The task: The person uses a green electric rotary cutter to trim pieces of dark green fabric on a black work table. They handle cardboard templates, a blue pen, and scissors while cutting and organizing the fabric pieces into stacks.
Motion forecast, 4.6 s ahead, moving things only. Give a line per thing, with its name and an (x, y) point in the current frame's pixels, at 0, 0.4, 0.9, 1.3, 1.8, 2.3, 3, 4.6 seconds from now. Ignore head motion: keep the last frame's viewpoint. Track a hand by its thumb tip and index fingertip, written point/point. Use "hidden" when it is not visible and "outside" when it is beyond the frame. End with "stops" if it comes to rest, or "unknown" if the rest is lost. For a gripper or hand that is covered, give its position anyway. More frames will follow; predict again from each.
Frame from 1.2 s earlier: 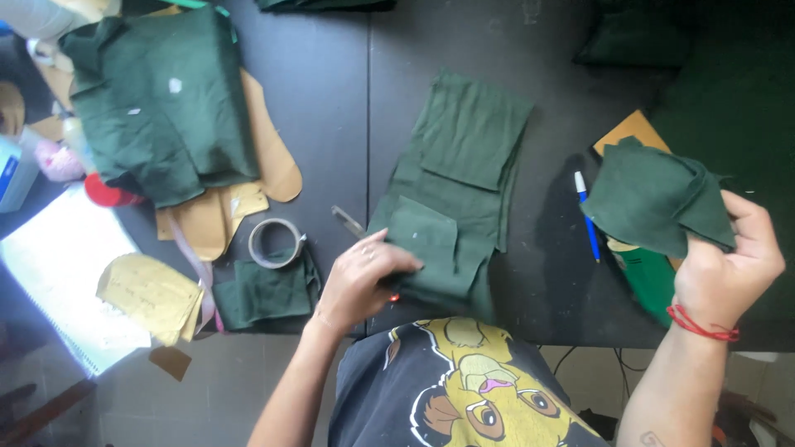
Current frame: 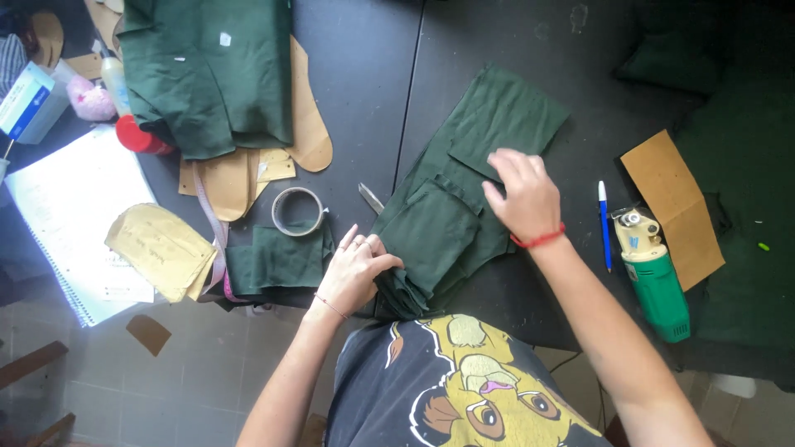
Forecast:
long stack of dark green fabric pieces: (462, 192) (503, 153) (513, 140) outside outside outside outside hidden
large dark green fabric bundle with white labels: (209, 72) (209, 72) (209, 72) (209, 72) (209, 72) (177, 43) (492, 158) (464, 194)
left hand: (366, 275)/(397, 266) (471, 179)/(477, 152) (527, 113)/(477, 114) outside (312, 20)/outside (196, 40)/outside (451, 217)/(469, 191) (411, 322)/(432, 317)
right hand: (483, 188)/(482, 167) (555, 139)/(517, 149) (528, 162)/(552, 139) (545, 120)/(563, 86) (505, 157)/(510, 136) (470, 179)/(468, 161) (597, 138)/(602, 134) (490, 220)/(486, 186)

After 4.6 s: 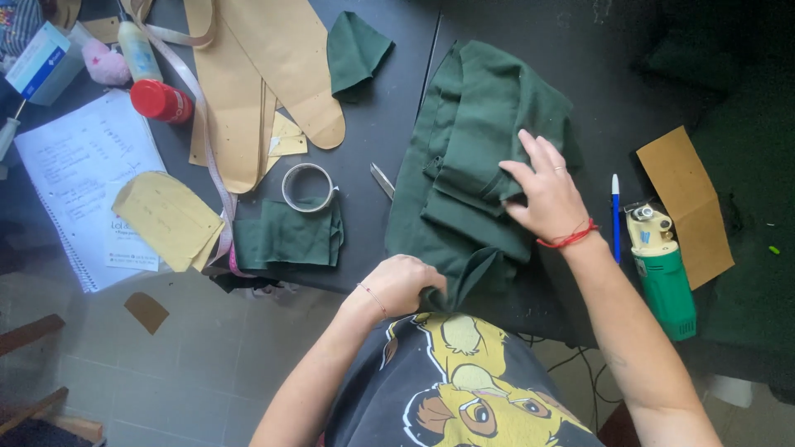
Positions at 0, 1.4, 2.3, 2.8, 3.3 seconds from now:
large dark green fabric bundle with white labels: (478, 174) (489, 168) (483, 182) (480, 193) (477, 191)
single dark green fabric panel: hidden (573, 25) hidden hidden (713, 286)
left hand: (418, 300)/(440, 296) (455, 217)/(455, 211) (467, 180)/(445, 141) (494, 183)/(470, 148) (465, 204)/(481, 145)
right hand: (504, 200)/(503, 165) (557, 79)/(578, 29) unknown

